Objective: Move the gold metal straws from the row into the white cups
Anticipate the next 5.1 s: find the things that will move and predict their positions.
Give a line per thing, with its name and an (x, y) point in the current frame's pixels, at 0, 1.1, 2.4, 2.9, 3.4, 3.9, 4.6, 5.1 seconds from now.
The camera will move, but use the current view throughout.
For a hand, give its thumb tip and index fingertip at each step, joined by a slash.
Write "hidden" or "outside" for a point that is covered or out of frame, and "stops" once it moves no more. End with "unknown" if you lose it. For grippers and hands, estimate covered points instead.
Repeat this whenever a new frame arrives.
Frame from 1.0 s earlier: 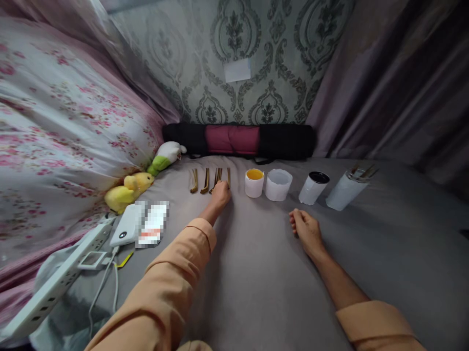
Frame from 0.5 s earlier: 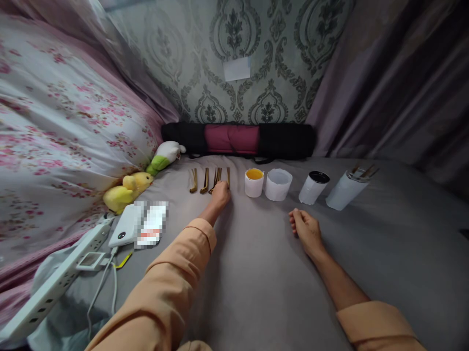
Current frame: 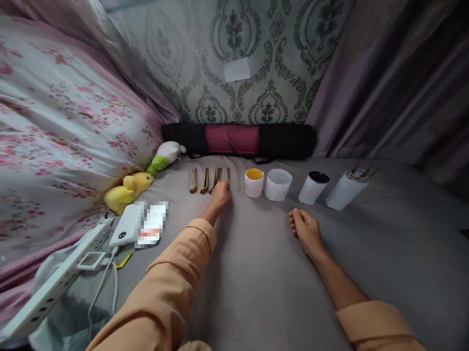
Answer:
gold metal straw: (220, 178) (220, 178) (221, 178) (230, 179) (232, 181) (233, 184) (238, 193) (242, 187)
left hand: (226, 190)/(229, 188) (227, 189)/(230, 188) (232, 187)/(232, 186) (235, 188)/(234, 187) (239, 193)/(237, 191) (242, 198)/(242, 196) (247, 209)/(247, 204) (251, 213)/(252, 207)

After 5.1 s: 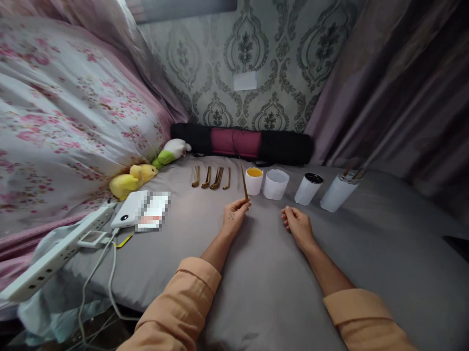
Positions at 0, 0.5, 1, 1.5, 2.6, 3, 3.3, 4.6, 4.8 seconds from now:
gold metal straw: (243, 180) (259, 184) (273, 193) (285, 202) (287, 207) (286, 208) (284, 209) (289, 208) (289, 209)
left hand: (250, 204)/(251, 199) (255, 210)/(258, 205) (258, 213)/(264, 208) (260, 218)/(268, 212) (258, 217)/(264, 215) (256, 213)/(260, 211) (256, 213)/(259, 211) (266, 223)/(271, 223) (266, 224)/(271, 223)

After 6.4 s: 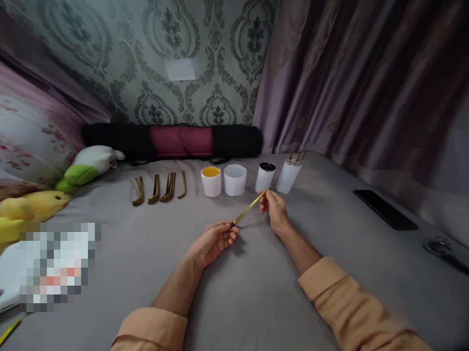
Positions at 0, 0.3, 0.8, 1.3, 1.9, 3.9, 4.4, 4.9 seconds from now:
gold metal straw: (250, 208) (250, 208) (249, 207) (251, 207) (251, 207) hidden (319, 143) (309, 152)
right hand: (267, 191)/(260, 194) (270, 189)/(263, 191) (273, 187)/(267, 190) (273, 187)/(268, 191) (276, 184)/(271, 189) unknown

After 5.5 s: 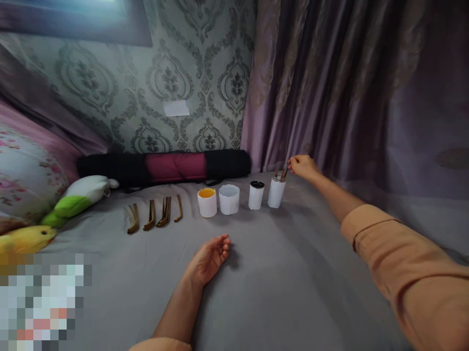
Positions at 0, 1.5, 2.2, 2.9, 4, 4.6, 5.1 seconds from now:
right hand: (291, 160)/(287, 163) (288, 168)/(283, 172) (289, 169)/(286, 173) (294, 169)/(290, 173) (293, 180)/(288, 184) (268, 199)/(265, 203) (244, 208)/(241, 213)

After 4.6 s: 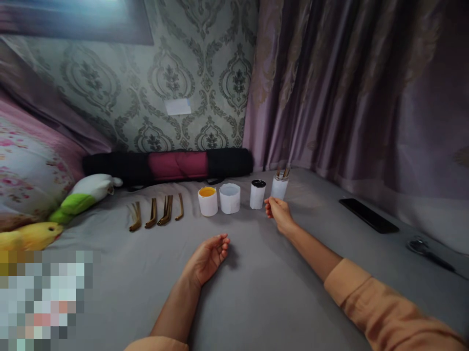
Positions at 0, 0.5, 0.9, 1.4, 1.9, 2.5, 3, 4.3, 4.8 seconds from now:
left hand: (223, 238)/(226, 235) (223, 237)/(226, 236) (222, 236)/(224, 235) (222, 235)/(225, 235) (223, 236)/(226, 235) (212, 228)/(214, 227) (189, 222)/(189, 220) (180, 215)/(182, 212) (180, 215)/(183, 213)
right hand: (269, 199)/(266, 202) (245, 208)/(241, 213) (243, 210)/(241, 215) (244, 209)/(242, 214) (243, 212)/(240, 217) stops

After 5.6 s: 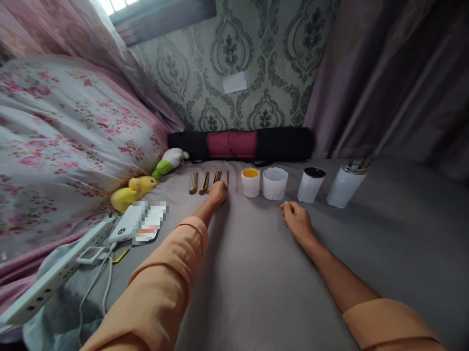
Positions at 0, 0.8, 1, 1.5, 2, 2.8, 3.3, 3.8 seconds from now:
gold metal straw: (220, 178) (220, 178) (220, 178) (221, 178) (220, 178) (221, 178) (222, 180) (231, 181)
left hand: (223, 191)/(227, 189) (224, 191)/(227, 189) (224, 191)/(227, 189) (225, 190)/(227, 189) (225, 190)/(227, 189) (225, 189)/(228, 188) (230, 188)/(231, 187) (236, 190)/(233, 188)

